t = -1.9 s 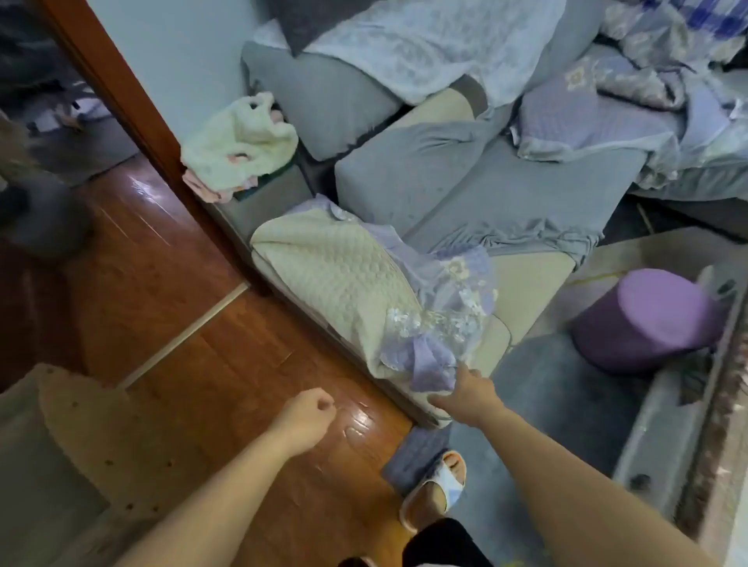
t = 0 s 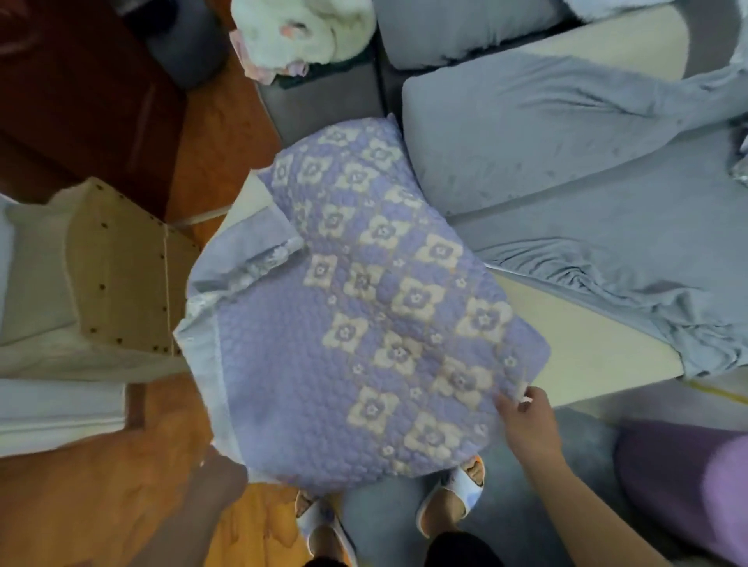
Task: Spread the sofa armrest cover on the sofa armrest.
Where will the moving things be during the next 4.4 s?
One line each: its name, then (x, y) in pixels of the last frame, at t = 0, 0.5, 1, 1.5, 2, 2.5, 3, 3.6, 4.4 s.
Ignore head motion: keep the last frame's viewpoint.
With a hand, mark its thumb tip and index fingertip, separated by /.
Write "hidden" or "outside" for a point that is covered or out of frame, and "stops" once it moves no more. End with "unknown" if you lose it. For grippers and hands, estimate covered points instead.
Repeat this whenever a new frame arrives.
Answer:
purple floral quilted armrest cover: (362, 316) (395, 290) (396, 299) (425, 297) (418, 294) (421, 293) (416, 297) (408, 304) (371, 275)
left hand: (246, 460)/(233, 456) (378, 446)/(382, 453) (330, 467)/(334, 473) (390, 417)/(386, 395) (407, 408)/(390, 391) (405, 411)/(393, 395) (404, 409)/(387, 398) (392, 388)/(392, 397) (313, 258)/(311, 263)
right hand: (500, 388)/(507, 401) (483, 359)/(484, 344) (526, 309)/(496, 311) (548, 361)/(551, 357) (502, 369)/(478, 377) (511, 399)/(484, 396) (556, 390)/(567, 388) (512, 359)/(510, 379) (427, 270)/(441, 274)

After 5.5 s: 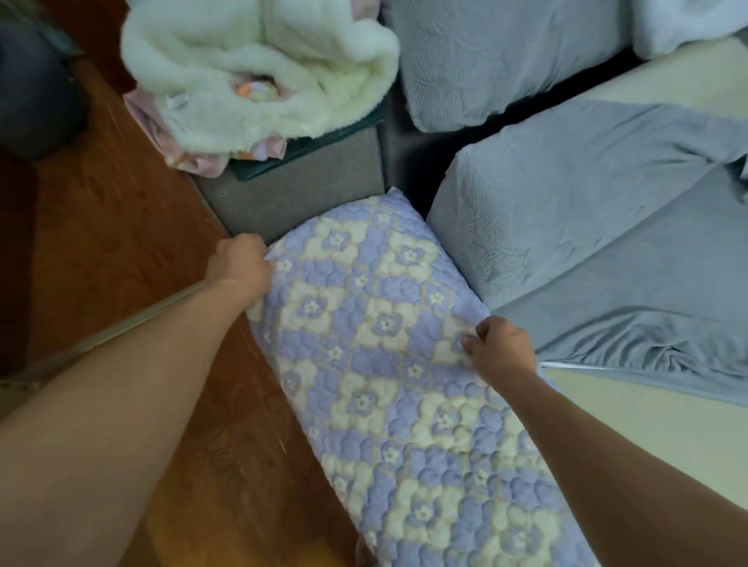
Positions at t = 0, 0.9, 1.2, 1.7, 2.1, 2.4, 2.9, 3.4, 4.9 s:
purple floral quilted armrest cover: (409, 392) (434, 426) (457, 443) (415, 434) (419, 427) outside stops
gray elastic seat cover: (660, 298) (660, 298) (660, 298) (660, 298) (660, 298) (693, 289) (669, 325) (686, 368) (681, 348)
left hand: (268, 260)/(259, 262) (445, 355)/(440, 343) (441, 350)/(432, 330) outside/(566, 497) (604, 527)/(574, 495) (707, 454)/(688, 435) (694, 469)/(681, 463) outside outside
right hand: (468, 335)/(483, 346) (626, 513)/(632, 533) outside outside outside outside outside outside (664, 528)/(684, 535)

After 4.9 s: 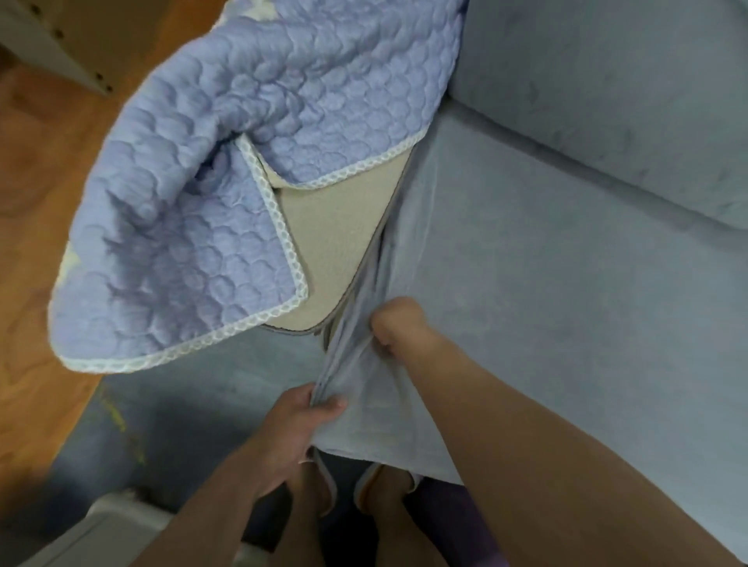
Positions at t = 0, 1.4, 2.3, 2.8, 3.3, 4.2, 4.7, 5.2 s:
gray elastic seat cover: (561, 316) (544, 265) (498, 280) (496, 274) (518, 313) (537, 161) stops
beige back cushion with gray cover: (619, 88) (619, 88) (619, 88) (619, 88) (619, 88) (652, 103) (576, 251) (683, 355)
left hand: (347, 400)/(354, 394) (331, 334)/(330, 323) (334, 326)/(335, 315) (354, 332)/(350, 350) (355, 330)/(336, 338) outside (516, 4)/(450, 55) (576, 306)/(566, 346)
right hand: (373, 317)/(377, 320) (370, 266)/(367, 266) (380, 245)/(376, 234) (373, 271)/(383, 266) (480, 249)/(466, 232) outside outside outside

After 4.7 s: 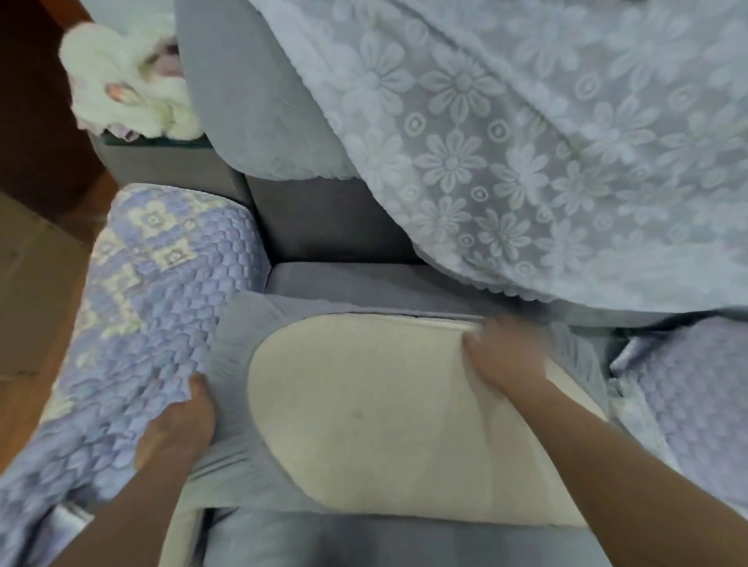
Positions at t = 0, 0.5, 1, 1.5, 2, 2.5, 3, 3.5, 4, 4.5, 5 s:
gray elastic seat cover: (392, 544) (392, 544) (392, 544) (323, 389) (303, 410) (296, 416) (306, 429) (279, 507) (293, 509) (297, 490) (297, 463)
beige back cushion with gray cover: (392, 415) (510, 475) (508, 468) (448, 367) stops
left hand: (195, 371)/(186, 387) (307, 559)/outside (347, 425)/(344, 405) (234, 547)/(230, 558) (230, 563)/(227, 556) outside outside outside (233, 564)/outside outside (230, 497)/(228, 489)
right hand: (471, 332)/(490, 326) (524, 358)/(531, 366) (338, 409)/(364, 393) (263, 422)/(279, 422) (265, 407)/(264, 409) (241, 401)/(231, 393) (259, 476)/(259, 475) (232, 467)/(224, 469) (234, 482)/(240, 473) (248, 453)/(238, 430) (261, 389)/(255, 386)

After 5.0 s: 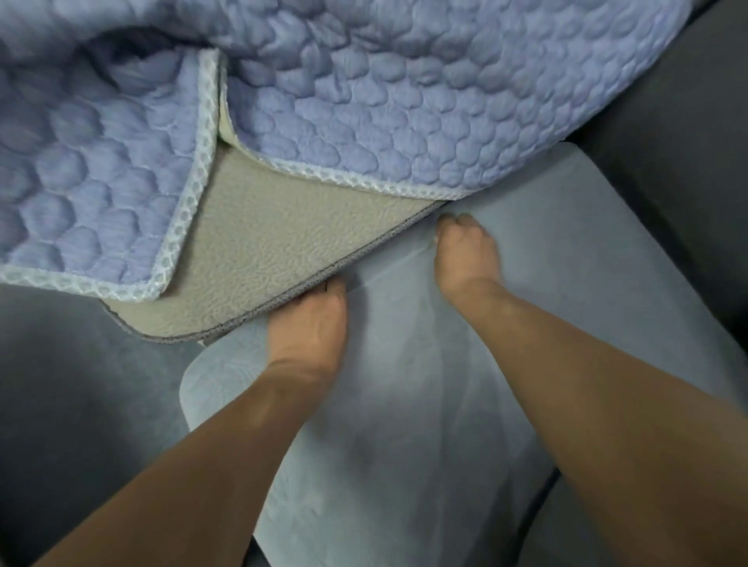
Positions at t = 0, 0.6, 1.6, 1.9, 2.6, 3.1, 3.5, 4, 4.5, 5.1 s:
gray elastic seat cover: (467, 362) (471, 357) (471, 365) (469, 361) (482, 379) (472, 360) (485, 369) (495, 352) (475, 337) (482, 322)
left hand: (324, 299)/(324, 288) (329, 341)/(311, 300) (280, 357)/(276, 347) (256, 340)/(283, 352) (274, 333)/(293, 330) (266, 330)/(276, 341) (270, 337)/(251, 341) (345, 337)/(327, 301) (419, 244)/(376, 252) (416, 252)/(376, 251)
right hand: (456, 237)/(448, 227) (391, 254)/(401, 237) (392, 265)/(391, 262) (393, 283)/(390, 272) (402, 284)/(400, 282) (369, 248)/(368, 235) (365, 292)/(367, 257) (364, 283)/(361, 254) (453, 238)/(452, 207) (434, 211)/(430, 214)

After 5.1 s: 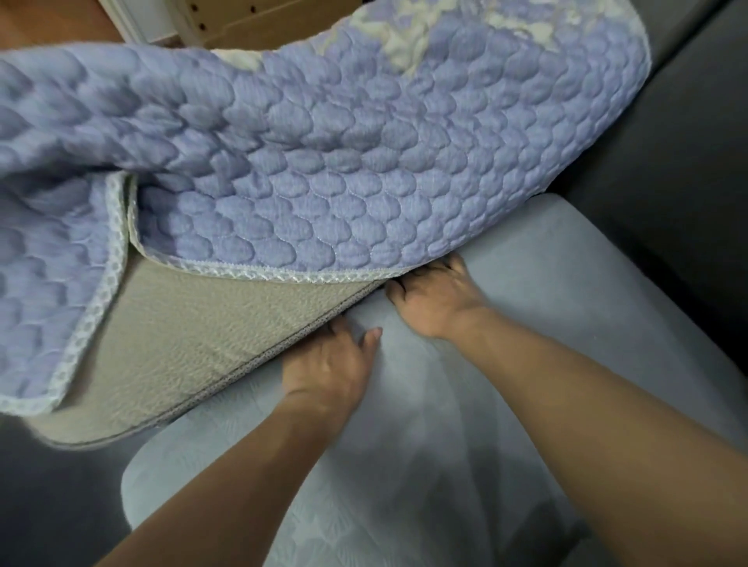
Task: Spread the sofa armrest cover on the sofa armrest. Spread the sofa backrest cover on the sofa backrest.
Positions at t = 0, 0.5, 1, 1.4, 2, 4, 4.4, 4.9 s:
gray elastic seat cover: (456, 397) (461, 415) (474, 402) (487, 387) (467, 406) (431, 430) outside outside
left hand: (372, 327)/(336, 323) (397, 358)/(394, 318) (408, 308)/(386, 302) (398, 294)/(381, 278) (329, 341)/(292, 345) (147, 477)/(162, 486) outside unknown
right hand: (393, 281)/(400, 278) (437, 324)/(434, 293) (409, 284)/(412, 259) (391, 272)/(388, 239) (373, 287)/(370, 263) (252, 453)/(275, 393) outside unknown

